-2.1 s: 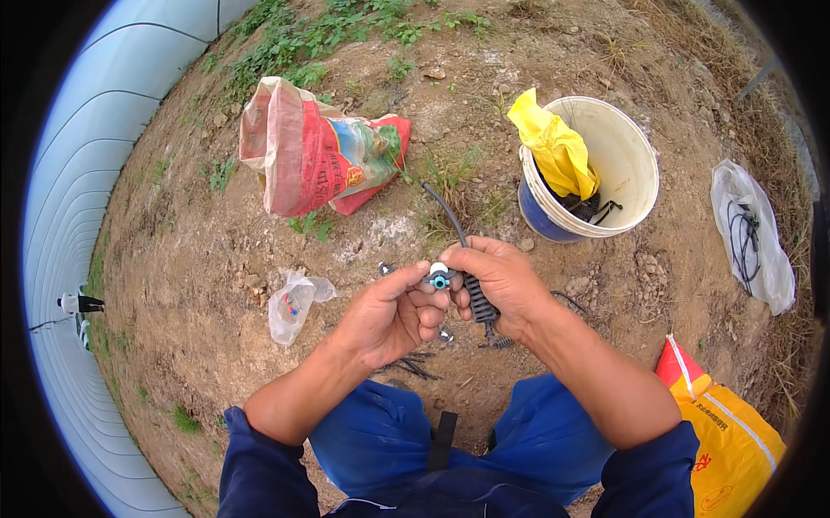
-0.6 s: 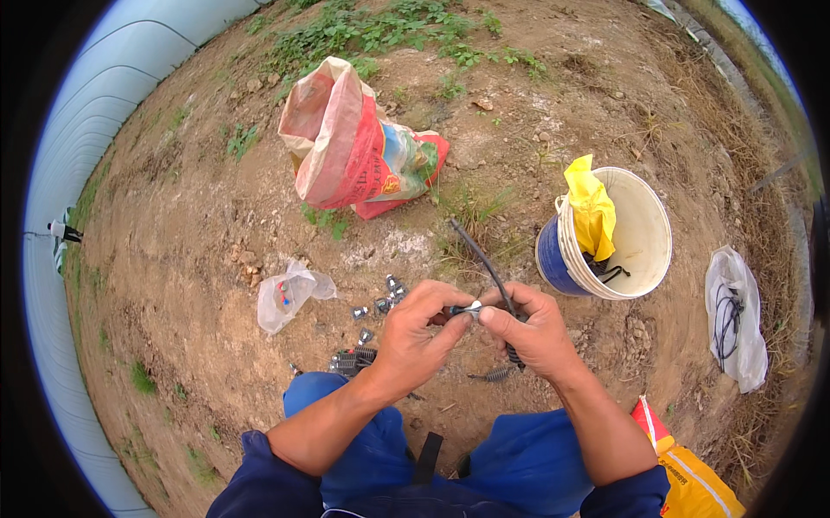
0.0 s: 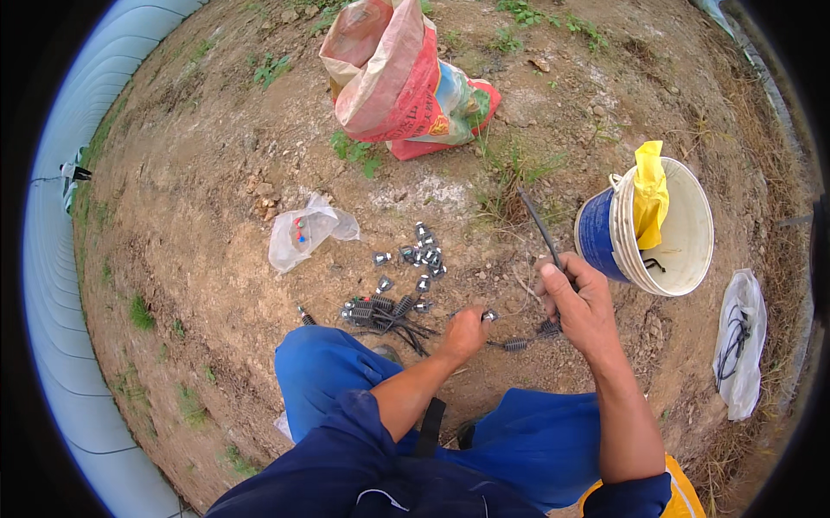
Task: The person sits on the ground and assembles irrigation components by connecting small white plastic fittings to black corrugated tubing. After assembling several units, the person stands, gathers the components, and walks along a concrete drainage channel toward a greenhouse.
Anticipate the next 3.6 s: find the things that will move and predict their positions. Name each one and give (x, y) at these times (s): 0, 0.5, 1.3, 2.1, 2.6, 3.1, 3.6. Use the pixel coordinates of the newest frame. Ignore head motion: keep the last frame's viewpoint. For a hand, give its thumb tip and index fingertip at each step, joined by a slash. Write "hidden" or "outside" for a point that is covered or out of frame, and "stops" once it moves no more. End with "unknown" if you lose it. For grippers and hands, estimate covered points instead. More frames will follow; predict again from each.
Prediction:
black ribbed weight with tubing: (565, 282) (568, 286) (585, 281) (568, 292) (564, 286) (582, 292) (600, 270)
grey and white sprinkler fitting: (381, 258) (381, 258) (484, 224) (556, 277) (555, 270) (546, 255) (559, 313)
left hand: (488, 320)/(485, 312) (412, 271)/(406, 269) (472, 234)/(470, 210) (518, 268)/(536, 234) (518, 265)/(530, 220) (526, 269)/(531, 252) (554, 327)/(555, 318)
right hand: (546, 264)/(544, 282) (544, 275)/(543, 285) (556, 269)/(552, 266) (535, 291)/(544, 260) (533, 280)/(540, 258) (587, 240)/(572, 230) (619, 223)/(605, 216)

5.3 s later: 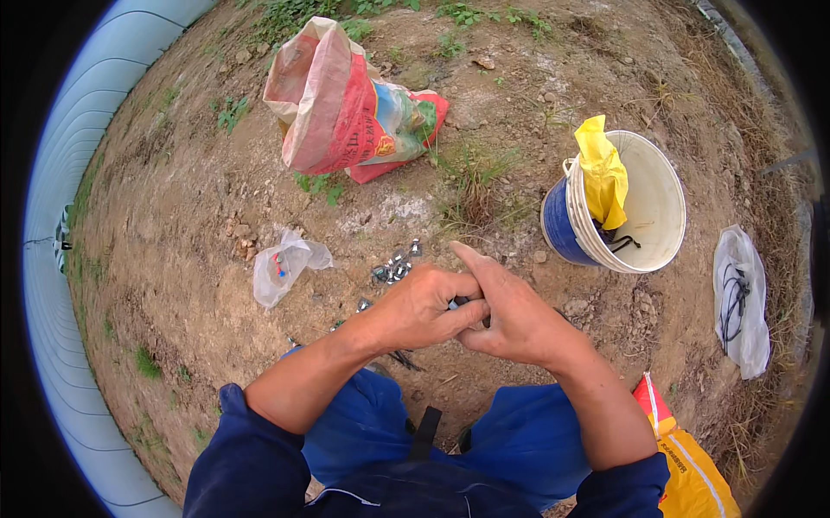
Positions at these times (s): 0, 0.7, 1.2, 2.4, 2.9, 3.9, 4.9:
black ribbed weight with tubing: hidden (509, 347) (494, 315) (477, 308) (470, 313) (357, 337) (360, 352)
grey and white sprinkler fitting: (456, 304) (469, 314) (462, 304) (454, 295) (443, 302) (338, 334) hidden
black ribbed weight with tubing: hidden hidden hidden hidden hidden (503, 343) (481, 389)
left hand: (483, 309)/(474, 308) (496, 324)/(491, 325) (492, 325)/(487, 301) (466, 254)/(451, 290) (453, 258)/(435, 290) (344, 314)/(339, 331) (369, 311)/(364, 295)
right hand: (469, 324)/(466, 240) (470, 338)/(463, 288) (500, 252)/(467, 274) (464, 320)/(475, 290) (452, 316)/(461, 303) (506, 342)/(510, 328) (467, 405)/(464, 379)

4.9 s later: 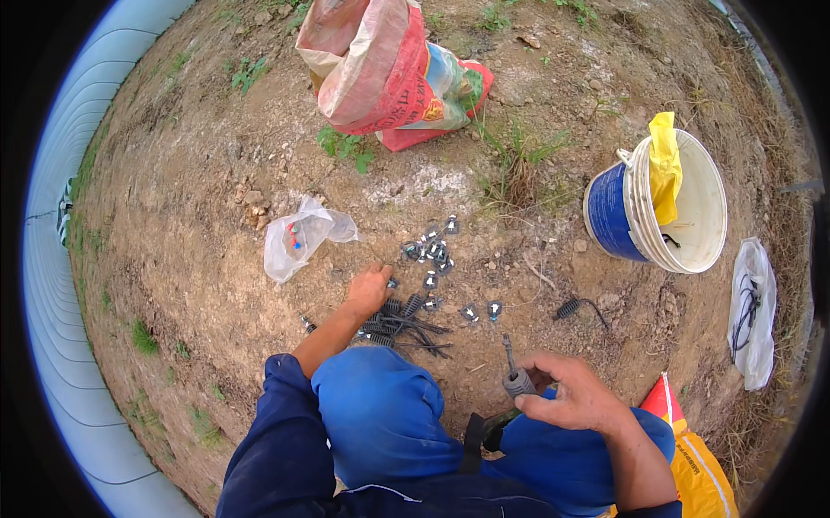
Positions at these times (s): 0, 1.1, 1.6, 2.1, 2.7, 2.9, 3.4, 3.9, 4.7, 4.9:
black ribbed weight with tubing: (519, 383) (574, 337) (582, 337) (578, 337) (572, 334) (565, 331) (547, 343) (547, 343) (628, 276) (622, 275)
grey and white sprinkler fitting: (390, 282) (541, 255) (539, 265) (560, 285) (564, 299) (577, 315) (587, 351) (580, 354) (639, 207) (636, 204)
left hand: (390, 293)/(386, 275) (486, 186)/(507, 218) (481, 182)/(498, 225) (501, 192)/(500, 245) (509, 205)/(490, 251) (532, 229)/(500, 267) (552, 277)/(511, 299) (553, 283)/(514, 307) (575, 350)/(562, 348) (598, 378)/(584, 380)
right hand: (521, 405)/(516, 376) (581, 361)/(549, 299) (573, 357)/(552, 303) (564, 355)/(553, 304) (559, 349)/(549, 305) (551, 346)/(548, 299) (526, 358)/(530, 316) (527, 352)/(524, 341) (647, 239)/(602, 239) (645, 237)/(601, 234)

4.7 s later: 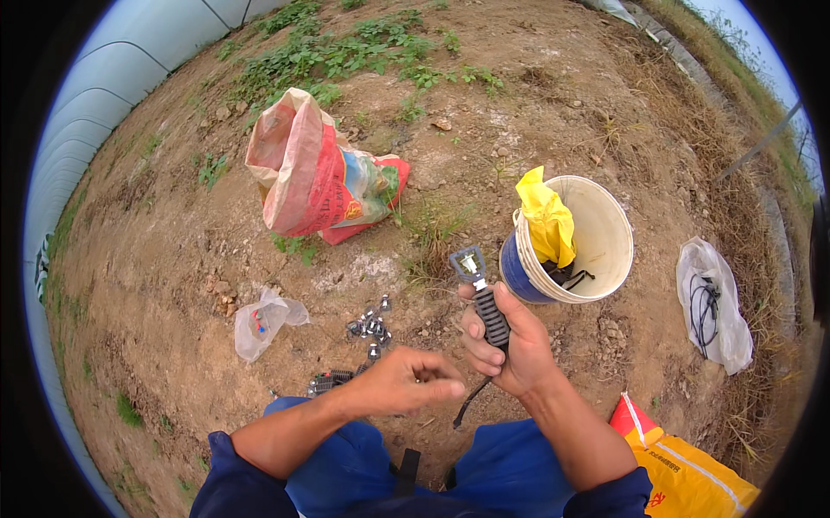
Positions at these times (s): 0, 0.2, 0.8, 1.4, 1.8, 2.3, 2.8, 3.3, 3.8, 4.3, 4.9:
black ribbed weight with tubing: (492, 317) (490, 318) (475, 343) (476, 351) (479, 356) (471, 379) (474, 376) (474, 377) (467, 375) (331, 344) (339, 377)
grey and white sprinkler fitting: (469, 265) (468, 264) (458, 291) (458, 296) (457, 302) (441, 328) (441, 325) (440, 320) (433, 321) (336, 333) hidden
left hand: (460, 382)/(459, 383) (487, 402)/(484, 407) (465, 457)/(477, 474) (468, 473)/(481, 490) (463, 470)/(468, 486) (423, 294)/(439, 332) (406, 286)/(430, 293) (393, 283)/(413, 284) (478, 460)/(484, 440) (315, 340)/(318, 338) (367, 397)/(360, 393)
right hand: (504, 285)/(463, 294) (505, 283)/(461, 290) (498, 307)/(440, 320) (502, 315)/(439, 326) (500, 318)/(442, 333) (471, 337)/(435, 365) (474, 333)/(438, 365) (475, 335)/(438, 366) (470, 340)/(435, 370) (427, 370)/(435, 378) (525, 349)/(534, 348)

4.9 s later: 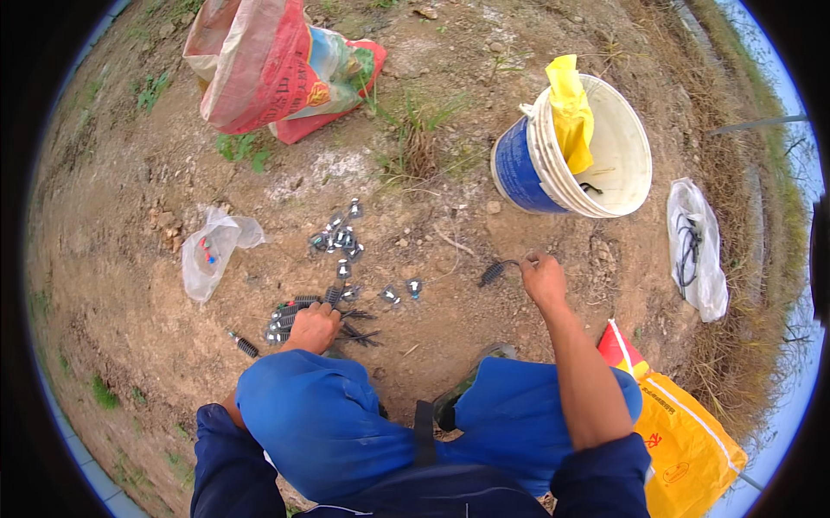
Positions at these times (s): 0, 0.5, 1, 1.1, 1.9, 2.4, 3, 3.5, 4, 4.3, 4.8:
black ribbed weight with tubing: (492, 273) (488, 277) (482, 288) (478, 292) (491, 307) (520, 268) (526, 261) (505, 277) (497, 283) (473, 292) (469, 302)
grey and white sprinkler fitting: (344, 268) (344, 268) (345, 265) (346, 266) (352, 247) (452, 262) (471, 246) (435, 253) (433, 253) (431, 265) (433, 284)
left hand: (341, 326)/(331, 322) (332, 296)/(321, 294) (350, 276)/(338, 262) (349, 277)/(339, 263) (343, 253)/(337, 244) (423, 272)/(421, 255) (434, 253)/(434, 241) (412, 230)/(413, 233) (412, 214)/(413, 238) (426, 212)/(411, 246) (432, 229)/(415, 261)
right hand: (521, 267)/(529, 265) (494, 279)/(493, 272) (485, 309)/(486, 285) (479, 314)/(478, 293) (479, 310)/(457, 291) (453, 299)/(452, 251) (462, 279)/(449, 262) (448, 295)/(455, 250) (442, 299)/(453, 242) (429, 307)/(448, 249) (421, 322)/(442, 290)

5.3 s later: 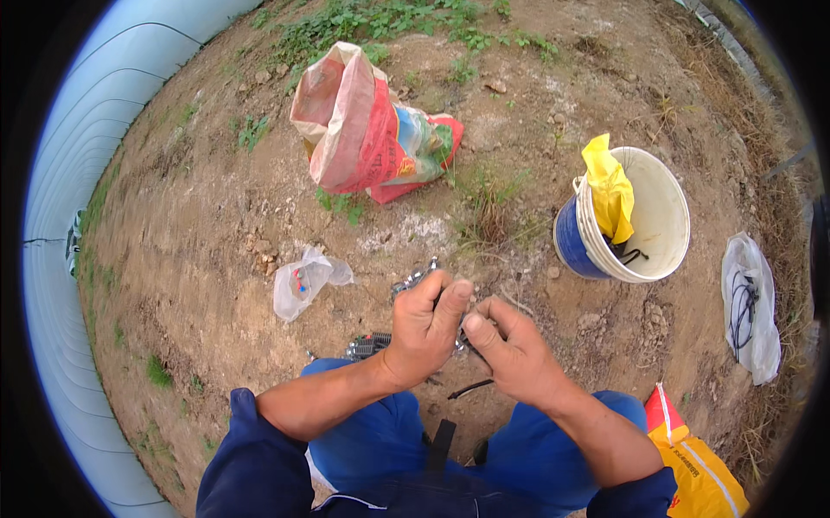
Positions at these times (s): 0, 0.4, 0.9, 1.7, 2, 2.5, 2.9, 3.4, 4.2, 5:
black ribbed weight with tubing: (477, 342) (472, 343) (489, 320) (536, 270) (550, 290) (552, 361) (596, 387) (566, 393) (567, 380) (389, 334)
grey and white sprinkler fitting: (460, 330) (456, 326) (458, 288) (533, 218) (528, 252) (506, 336) hidden hidden hidden hidden
left hand: (467, 282)/(456, 306) (459, 274)/(450, 303) (442, 255)/(462, 292) (502, 354)/(504, 331) (525, 397)/(547, 377) (568, 484)/(617, 481) (556, 487)/(607, 478) (552, 502)/(581, 484) (551, 493)/(567, 482) (379, 337)/(377, 332)
right hand: (466, 320)/(467, 331) (461, 312)/(457, 327) (481, 304)/(475, 310) (547, 241)/(526, 259) (546, 253)/(509, 275) (537, 309)/(526, 369) (603, 392)/(576, 363) (555, 421)/(532, 391) (556, 406)/(535, 383) (531, 365)/(524, 330)

